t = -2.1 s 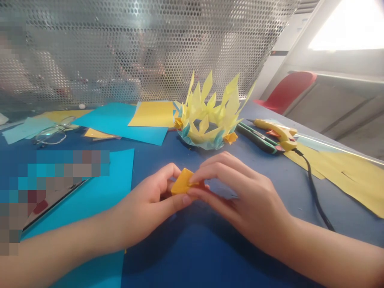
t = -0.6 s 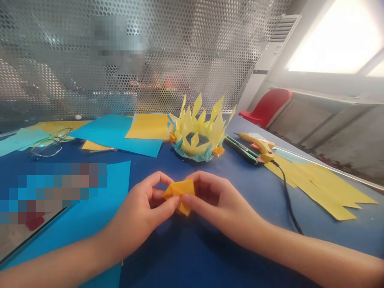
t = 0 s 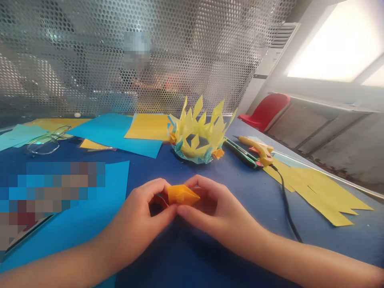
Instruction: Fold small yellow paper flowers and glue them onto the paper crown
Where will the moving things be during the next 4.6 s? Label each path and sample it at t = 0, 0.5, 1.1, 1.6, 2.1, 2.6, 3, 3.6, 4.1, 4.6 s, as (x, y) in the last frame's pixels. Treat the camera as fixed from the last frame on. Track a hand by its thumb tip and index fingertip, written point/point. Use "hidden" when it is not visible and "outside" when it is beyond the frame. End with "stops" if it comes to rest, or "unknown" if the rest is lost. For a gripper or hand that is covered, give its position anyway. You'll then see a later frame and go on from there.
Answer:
small folded yellow paper flower: (182, 194) (182, 199) (182, 203) (183, 193) (183, 192) (188, 196) (183, 192) (179, 197) (178, 203) (178, 204)
left hand: (183, 202)/(179, 206) (178, 202)/(178, 211) (178, 200)/(166, 216) (178, 189)/(159, 189) (178, 196)/(186, 183) (177, 195)/(180, 199) (185, 200)/(190, 196) (181, 201)/(186, 203) (180, 195)/(175, 204) (179, 192)/(178, 200)
right hand: (173, 214)/(182, 201) (182, 204)/(181, 210) (181, 207)/(184, 213) (188, 197)/(194, 183) (183, 200)/(187, 198) (187, 197)/(191, 194) (190, 195)/(190, 197) (186, 199)/(176, 193) (181, 199)/(174, 201) (180, 198)/(182, 206)

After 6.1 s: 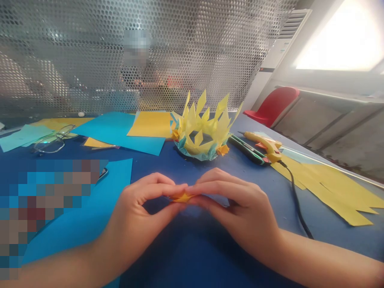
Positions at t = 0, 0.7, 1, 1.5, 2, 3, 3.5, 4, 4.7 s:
small folded yellow paper flower: (183, 197) (186, 197) (182, 198) (183, 194) (190, 192) (188, 202) (190, 210) (191, 209) (186, 201)
left hand: (183, 202)/(192, 192) (185, 200)/(191, 204) (180, 202)/(187, 206) (173, 197)/(173, 209) (185, 198)/(187, 208) (179, 196)/(184, 204) (190, 215)/(193, 221) (193, 217)/(191, 220) (188, 205)/(181, 210)
right hand: (192, 196)/(184, 196) (192, 193)/(188, 193) (189, 194)/(183, 196) (179, 218)/(185, 223) (184, 202)/(195, 216) (188, 207)/(193, 222) (187, 221)/(196, 229) (187, 221)/(198, 232) (185, 207)/(187, 199)

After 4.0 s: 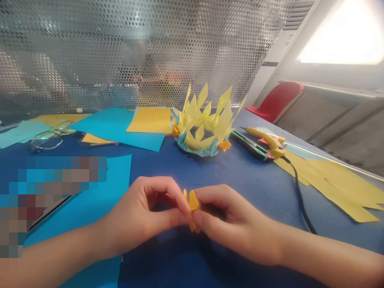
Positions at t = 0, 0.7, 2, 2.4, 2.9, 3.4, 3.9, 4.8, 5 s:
small folded yellow paper flower: (192, 206) (186, 198) (190, 189) (189, 181) (177, 181) (175, 182) (180, 190) (174, 195) (173, 194)
left hand: (194, 215)/(192, 219) (188, 202)/(180, 208) (184, 191)/(186, 189) (185, 198)/(191, 179) (182, 178)/(183, 174) (185, 181)/(181, 182) (186, 185)/(185, 187) (186, 191)/(182, 191) (183, 191)/(181, 188)
right hand: (187, 220)/(200, 231) (185, 204)/(187, 195) (191, 195)/(200, 205) (187, 187)/(198, 199) (178, 192)/(180, 186) (189, 193)/(180, 191) (192, 195)/(182, 196) (182, 198)/(178, 201) (183, 201)/(175, 206)

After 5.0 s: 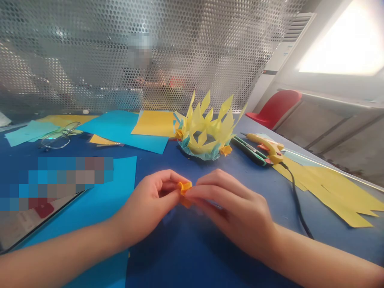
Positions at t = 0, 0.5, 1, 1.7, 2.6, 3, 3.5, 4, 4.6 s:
small folded yellow paper flower: (185, 191) (189, 196) (190, 188) (188, 195) (190, 207) (193, 205) (202, 190) (233, 234) (189, 207)
left hand: (192, 189)/(190, 187) (188, 192)/(185, 193) (193, 185)/(191, 173) (193, 175)/(191, 197) (195, 182)/(191, 220) (204, 181)/(195, 200) (214, 193)/(217, 186) (234, 224)/(240, 214) (196, 205)/(200, 212)
right hand: (194, 196)/(188, 200) (206, 190)/(193, 200) (209, 186)/(201, 197) (205, 193)/(197, 202) (204, 194)/(200, 210) (210, 198)/(198, 211) (218, 186)/(211, 196) unknown

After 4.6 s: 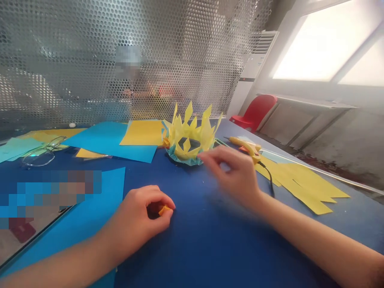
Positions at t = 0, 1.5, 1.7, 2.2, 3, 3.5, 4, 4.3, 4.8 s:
yellow hot glue gun: (247, 147) (238, 141) (212, 173) (205, 181) stops
left hand: (170, 208)/(174, 214) (179, 224)/(175, 209) (176, 223)/(173, 208) stops
right hand: (203, 155)/(200, 160) (222, 152)/(234, 143) (210, 169)/(216, 165) (200, 179)/(214, 172) (202, 187)/(212, 174) (202, 183)/(211, 175) (203, 181)/(211, 174) (204, 180)/(211, 175) (203, 177)/(212, 174)

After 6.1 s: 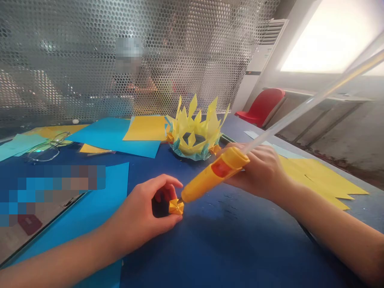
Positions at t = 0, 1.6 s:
small folded yellow paper flower: (176, 207) (169, 201)
left hand: (181, 214)/(183, 193) (171, 210)/(164, 192)

